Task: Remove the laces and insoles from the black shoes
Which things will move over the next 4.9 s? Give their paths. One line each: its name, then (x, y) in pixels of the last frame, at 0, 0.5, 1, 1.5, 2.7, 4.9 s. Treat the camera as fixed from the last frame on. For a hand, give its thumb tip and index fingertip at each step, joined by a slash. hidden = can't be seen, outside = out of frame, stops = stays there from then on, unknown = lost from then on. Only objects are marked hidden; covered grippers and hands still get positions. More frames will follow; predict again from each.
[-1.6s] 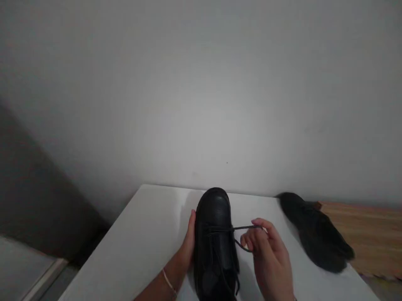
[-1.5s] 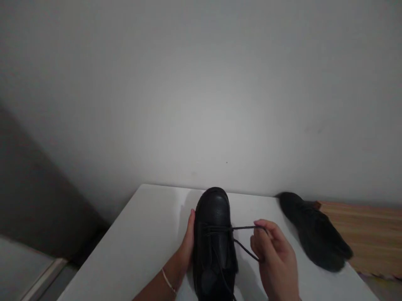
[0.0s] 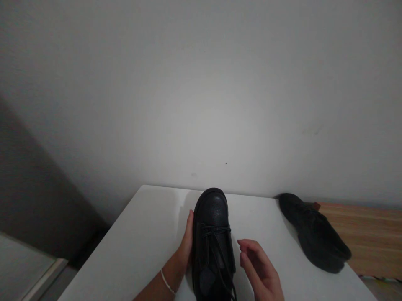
black shoelace: (217, 238) (213, 229) (216, 238) (219, 244) (244, 258) hidden
right hand: (246, 256)/(242, 249) (214, 243)/(201, 228) (231, 249)/(224, 250) (231, 246)/(230, 260) (303, 240)/(266, 274) unknown

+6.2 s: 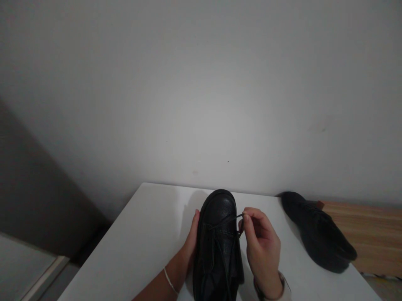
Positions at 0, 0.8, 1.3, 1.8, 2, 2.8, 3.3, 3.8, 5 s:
black leather shoe: (218, 246) (220, 248) (220, 249) (217, 248) (216, 247) (216, 248) (217, 247) (220, 246) (218, 234)
black shoelace: (234, 219) (239, 216) (269, 214) (249, 232) (243, 239) (231, 223) (262, 221) (252, 239) (232, 235)
left hand: (201, 210)/(230, 224) (206, 212)/(230, 222) (204, 212)/(231, 229) (205, 208)/(227, 217) (202, 210)/(226, 218) (205, 211)/(228, 222) (204, 212)/(228, 227) (200, 211)/(228, 226) (209, 218)/(228, 236)
right hand: (244, 215)/(242, 215) (252, 210)/(250, 210) (311, 199)/(308, 201) unknown

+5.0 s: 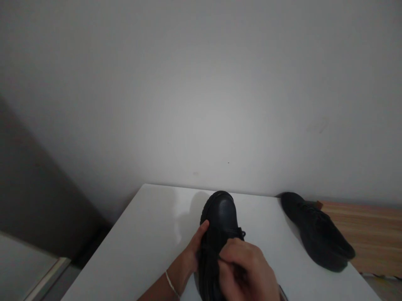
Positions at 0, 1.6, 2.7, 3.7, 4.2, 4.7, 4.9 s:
black leather shoe: (218, 234) (215, 247) (220, 266) (230, 266) (230, 266) (226, 268) (224, 267)
black shoelace: (231, 235) (239, 269) hidden outside (131, 288) (123, 285) (126, 287)
left hand: (208, 218)/(228, 236) (202, 211)/(226, 228) (220, 231)/(219, 236) outside/(287, 268) (135, 237)/(138, 238) (77, 251)/(78, 238) (108, 251)/(111, 240)
right hand: (225, 252)/(221, 257) (239, 262)/(233, 259) unknown

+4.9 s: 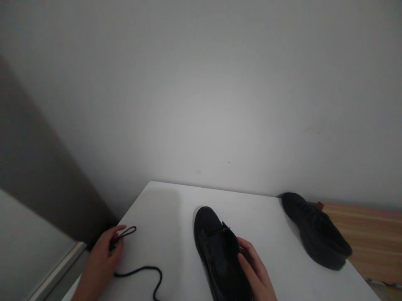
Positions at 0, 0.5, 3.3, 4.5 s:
black leather shoe: (220, 254) (219, 255) (216, 246) (219, 244)
black shoelace: (135, 270) (131, 253) stops
left hand: (120, 238)/(122, 229) (163, 292)/(164, 278) outside (222, 289)/(220, 289)

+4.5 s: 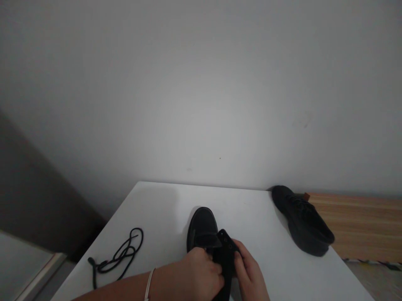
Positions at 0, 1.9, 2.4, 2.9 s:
black leather shoe: (210, 242) (206, 257) stops
right hand: (234, 251)/(224, 241) (235, 266)/(229, 267) (229, 269)/(224, 269) (223, 259)/(225, 240)

